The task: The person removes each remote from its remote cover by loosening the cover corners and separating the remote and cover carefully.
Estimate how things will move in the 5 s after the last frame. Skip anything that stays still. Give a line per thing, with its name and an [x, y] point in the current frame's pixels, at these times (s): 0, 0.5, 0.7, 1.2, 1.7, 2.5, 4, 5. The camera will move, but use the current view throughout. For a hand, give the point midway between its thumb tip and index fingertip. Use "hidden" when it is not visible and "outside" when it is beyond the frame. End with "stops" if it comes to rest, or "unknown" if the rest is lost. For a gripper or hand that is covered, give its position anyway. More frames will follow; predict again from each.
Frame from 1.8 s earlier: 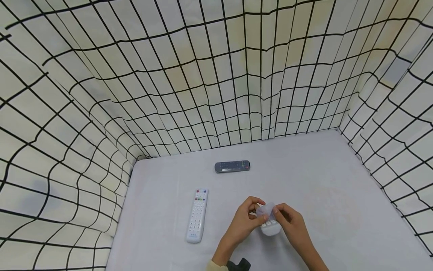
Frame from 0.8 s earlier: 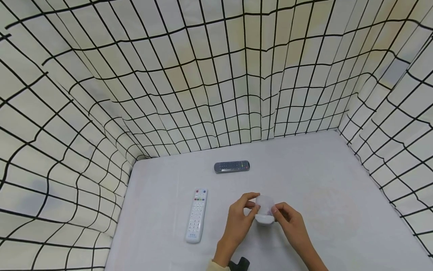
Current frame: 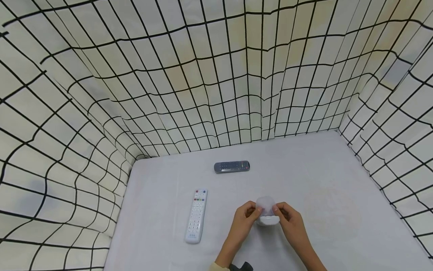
light gray remote with colored buttons: [268, 218] [268, 217] [268, 216] [268, 217] [268, 219] [269, 226] [269, 225] [269, 233]
translucent remote cover: [266, 205] [265, 206] [265, 205] [265, 206] [265, 208] [265, 211] stops

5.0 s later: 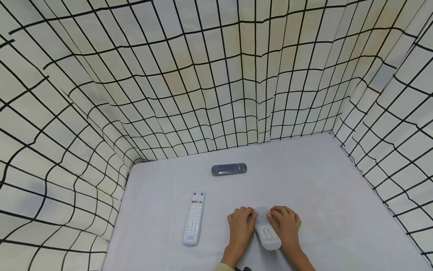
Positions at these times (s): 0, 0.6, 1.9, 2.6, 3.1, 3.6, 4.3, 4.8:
light gray remote with colored buttons: [267, 233] [266, 232] [272, 243] [268, 234] [270, 223] [268, 215] [274, 215] [280, 214]
translucent remote cover: [262, 215] [261, 214] [262, 218] [260, 217] [258, 224] [255, 228] [262, 238] [265, 236]
left hand: [248, 213] [247, 212] [248, 218] [254, 227] stops
right hand: [259, 215] [259, 214] [260, 216] [260, 216] [260, 207] [268, 205] [277, 202] [284, 199]

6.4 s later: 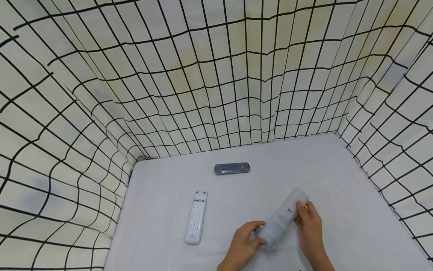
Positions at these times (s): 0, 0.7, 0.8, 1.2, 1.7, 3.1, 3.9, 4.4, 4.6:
light gray remote with colored buttons: [283, 217] [283, 215] [283, 215] [283, 215] [284, 215] [285, 218] [282, 215] [274, 214] [271, 220]
translucent remote cover: [269, 237] [271, 237] [271, 237] [270, 238] [271, 239] [272, 244] [260, 235] [248, 224] [243, 221]
left hand: [258, 231] [261, 231] [261, 230] [261, 229] [262, 230] [262, 234] [251, 229] [236, 222] [230, 220]
right hand: [287, 198] [283, 199] [283, 199] [284, 198] [285, 198] [287, 200] [287, 200] [286, 203] [280, 208]

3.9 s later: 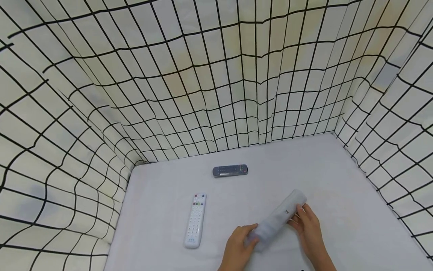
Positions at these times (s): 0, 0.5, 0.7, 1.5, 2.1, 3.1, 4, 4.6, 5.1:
light gray remote with colored buttons: [281, 217] [272, 216] [270, 221] [259, 237] [252, 240] [252, 239] [247, 236] [248, 240] [246, 240]
translucent remote cover: [259, 237] [247, 226] [242, 223] [232, 223] [229, 212] [232, 211] [228, 206] [230, 209] [227, 210]
left hand: [250, 231] [235, 224] [229, 223] [220, 220] [214, 210] [217, 214] [216, 209] stops
right hand: [286, 201] [285, 204] [279, 209] [258, 233] [252, 240] [250, 239] [241, 237] [245, 243] [241, 242]

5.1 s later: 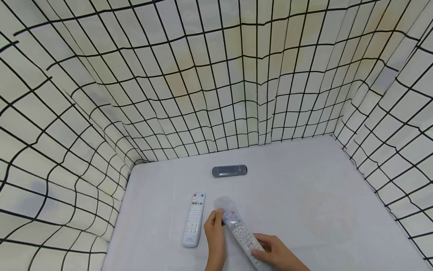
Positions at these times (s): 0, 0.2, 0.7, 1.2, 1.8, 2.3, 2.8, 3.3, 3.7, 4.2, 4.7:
light gray remote with colored buttons: [245, 239] [243, 240] [241, 244] [238, 244] [236, 243] [239, 241] stops
translucent remote cover: [227, 209] [228, 209] [223, 215] [218, 214] [215, 213] [217, 211] [222, 209] stops
left hand: [215, 210] [215, 207] [218, 206] [213, 206] [208, 205] [211, 204] [215, 210] [213, 210] [213, 210] [221, 209] [221, 207]
right hand: [240, 241] [238, 242] [235, 244] [232, 239] [231, 244] [234, 240] stops

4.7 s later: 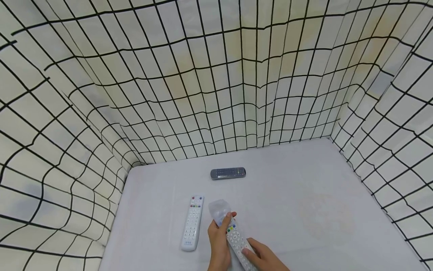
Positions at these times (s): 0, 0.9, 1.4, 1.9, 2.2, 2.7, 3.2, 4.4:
light gray remote with colored buttons: [238, 243] [236, 244] [235, 245] [239, 261] [244, 253] [258, 250] [281, 248] [285, 245]
translucent remote cover: [220, 211] [215, 215] [210, 215] [178, 203] [194, 199] [225, 185] [255, 173] [276, 172]
left hand: [220, 210] [210, 208] [207, 207] [178, 195] [193, 192] [223, 182] [243, 174] [263, 175]
right hand: [232, 243] [231, 246] [230, 247] [237, 266] [239, 255] [254, 255] [276, 252] [281, 250]

